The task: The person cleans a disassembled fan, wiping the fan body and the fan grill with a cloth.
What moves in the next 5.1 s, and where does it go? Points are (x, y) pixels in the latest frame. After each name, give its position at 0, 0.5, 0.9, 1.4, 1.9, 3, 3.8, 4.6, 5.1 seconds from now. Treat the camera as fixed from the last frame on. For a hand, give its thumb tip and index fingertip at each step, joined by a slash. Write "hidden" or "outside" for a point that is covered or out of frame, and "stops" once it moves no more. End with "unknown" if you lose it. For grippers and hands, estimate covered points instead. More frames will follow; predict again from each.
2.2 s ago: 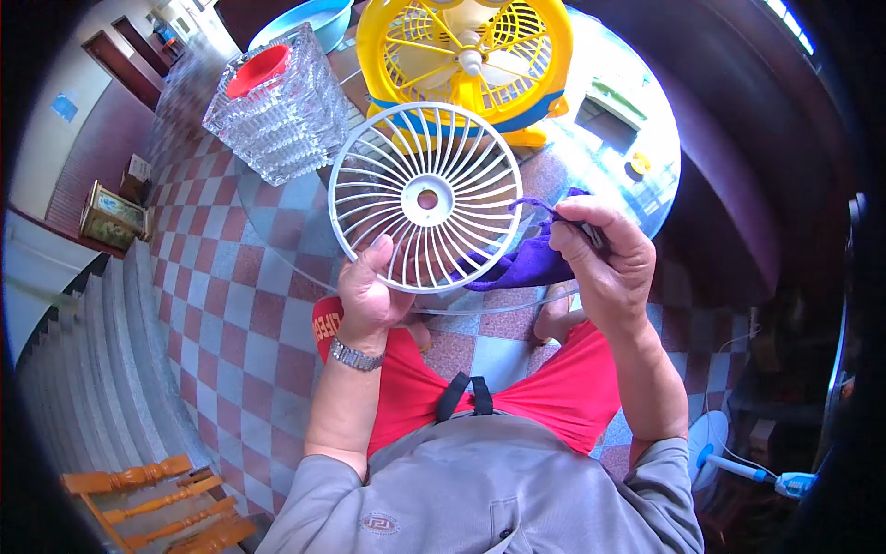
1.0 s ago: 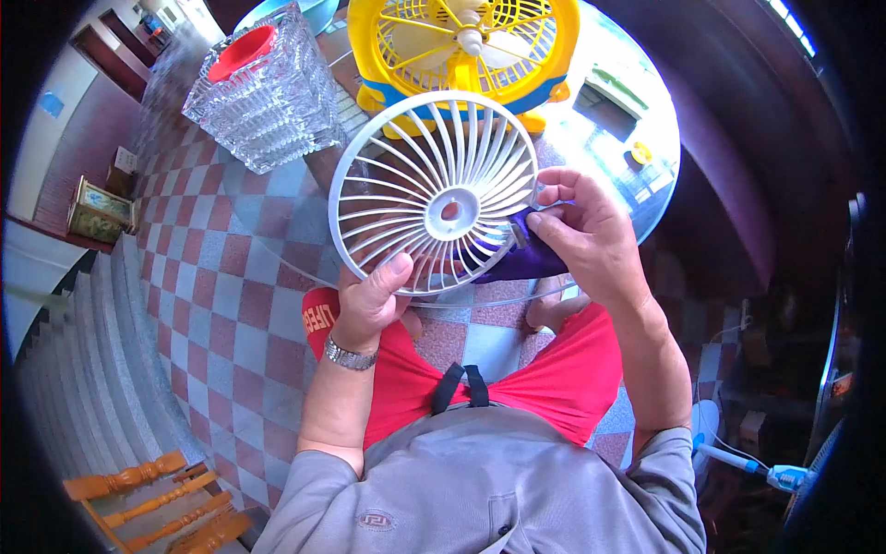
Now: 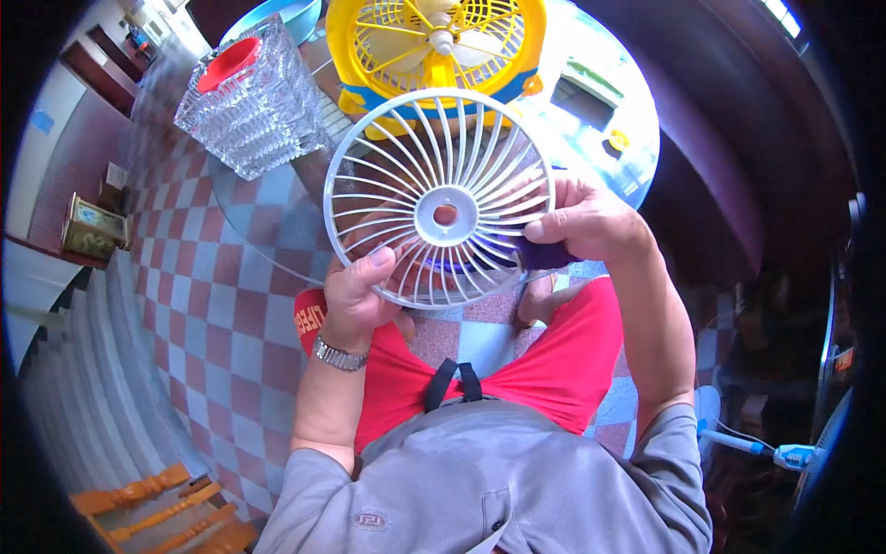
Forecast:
white round fan grill: (443, 209) (453, 206) (550, 128) (431, 196) (458, 214) (435, 229) (437, 244) (453, 213) (456, 187)
purple cloth: (543, 253) (580, 264) (636, 421) (549, 251) (526, 264) (516, 269) (519, 290) (528, 269) (523, 241)
left hand: (379, 255)/(396, 201) (361, 264)/(406, 200) (276, 245)/(304, 140) (344, 252)/(399, 210) (423, 278)/(418, 222) (396, 303)/(398, 256) (401, 308)/(415, 245) (410, 274)/(424, 213) (400, 226)/(449, 196)
right hand: (533, 228)/(497, 195) (580, 183)/(543, 192) (726, 132)/(689, 72) (550, 145)/(534, 138) (529, 259)/(534, 230) (532, 257)/(536, 236) (519, 287)/(527, 262) (529, 270)/(540, 243) (526, 238)/(535, 214)

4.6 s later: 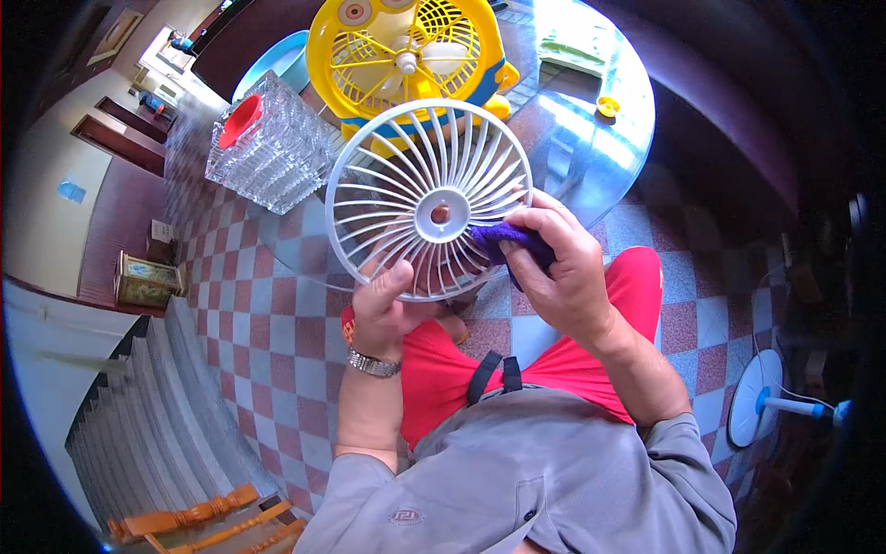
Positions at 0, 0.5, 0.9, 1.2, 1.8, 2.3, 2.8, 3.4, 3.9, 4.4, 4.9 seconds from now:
white round fan grill: (436, 208) (438, 186) (443, 183) (441, 185) (442, 193) (456, 194) (441, 192) (411, 184) stops
purple cloth: (512, 245) (505, 220) (503, 212) (499, 210) (487, 215) (512, 224) (500, 227) (513, 218) (497, 209) (513, 198) (530, 270)
left hand: (402, 264)/(417, 213) (391, 227)/(438, 195) (413, 216)/(427, 188) (414, 221)/(425, 191) (420, 239)/(419, 203) (428, 236)/(429, 208) (414, 237)/(415, 208) (389, 229)/(393, 200) (388, 227)/(395, 195) stops
right hand: (515, 246)/(517, 219) (509, 217)/(509, 194) (515, 208)/(514, 189) (517, 209)/(511, 194) (503, 222)/(494, 201) (532, 233)/(526, 212) (529, 263)/(520, 249) (569, 261)/(559, 241) (495, 213)/(497, 162) (521, 213)/(512, 171) (532, 208)/(527, 201)

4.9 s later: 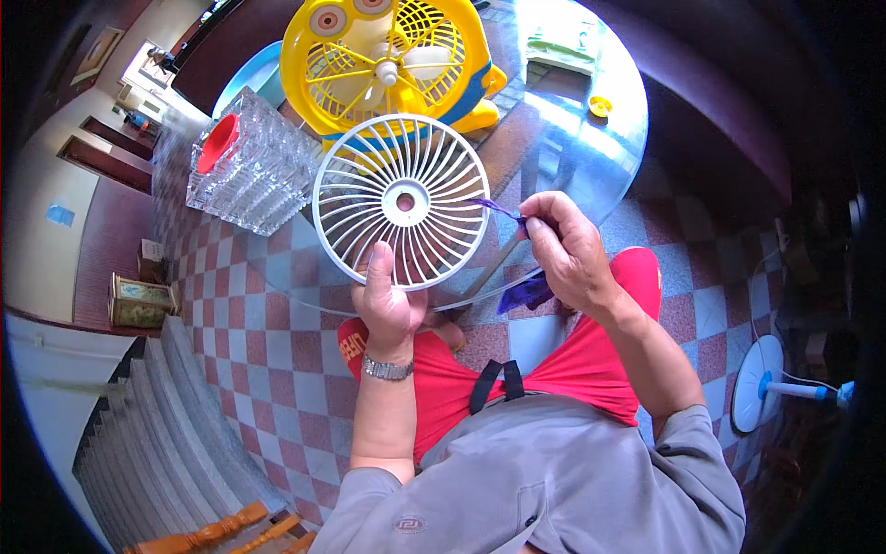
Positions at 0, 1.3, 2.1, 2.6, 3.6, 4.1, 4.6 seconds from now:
white round fan grill: (403, 202) (404, 206) (429, 213) (434, 224) (418, 204) (437, 205) (440, 206)
purple cloth: (527, 288) (521, 272) (519, 256) (526, 275) (500, 245) (510, 250) (501, 246)
left hand: (377, 246)/(383, 216) (377, 250)/(381, 218) (393, 261)/(401, 225) (385, 263)/(400, 227) (385, 250)/(389, 217) (415, 252)/(410, 220) (415, 270)/(414, 244)
right hand: (527, 223)/(521, 215) (507, 208)/(507, 194) (517, 156)/(476, 204) (516, 164)/(487, 198) (537, 212)/(544, 181) (520, 213)/(508, 200) (497, 230)/(501, 221)

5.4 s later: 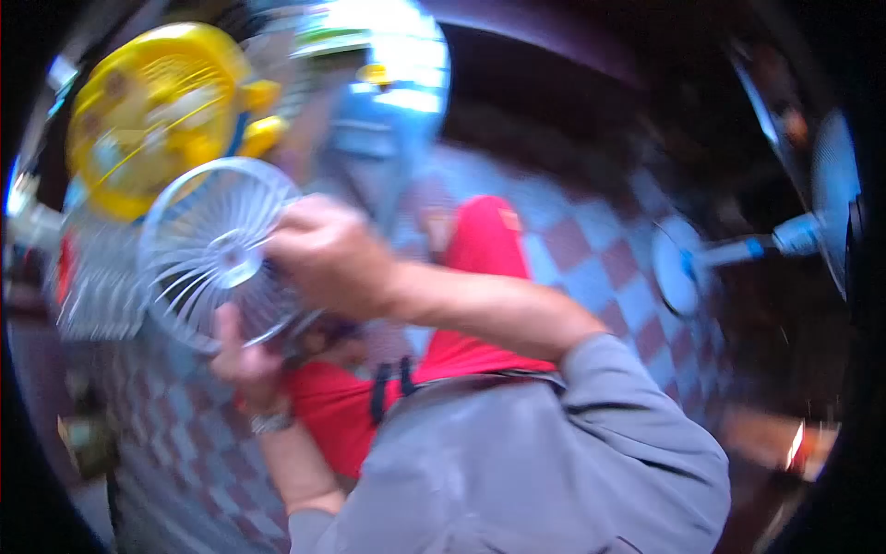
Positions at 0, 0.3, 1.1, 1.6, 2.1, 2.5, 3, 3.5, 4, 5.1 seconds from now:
purple cloth: (275, 278) (270, 280) (288, 279) (299, 261) (296, 257) (287, 288) (302, 286) (314, 309) (325, 308) (322, 290)
left hand: (254, 322)/(229, 303) (225, 311)/(211, 285) (219, 317)/(206, 284) (221, 315)/(208, 286) (228, 315)/(213, 284) (219, 315)/(206, 286) (216, 318)/(207, 284) stops
right hand: (290, 261)/(279, 253) (276, 252)/(265, 250) (285, 242)/(271, 238) (312, 234)/(299, 231) (298, 254)/(284, 235) (334, 322)/(319, 308) (295, 313)/(282, 255) (321, 324)/(313, 302) (325, 321)/(304, 297) (302, 224)/(287, 209)

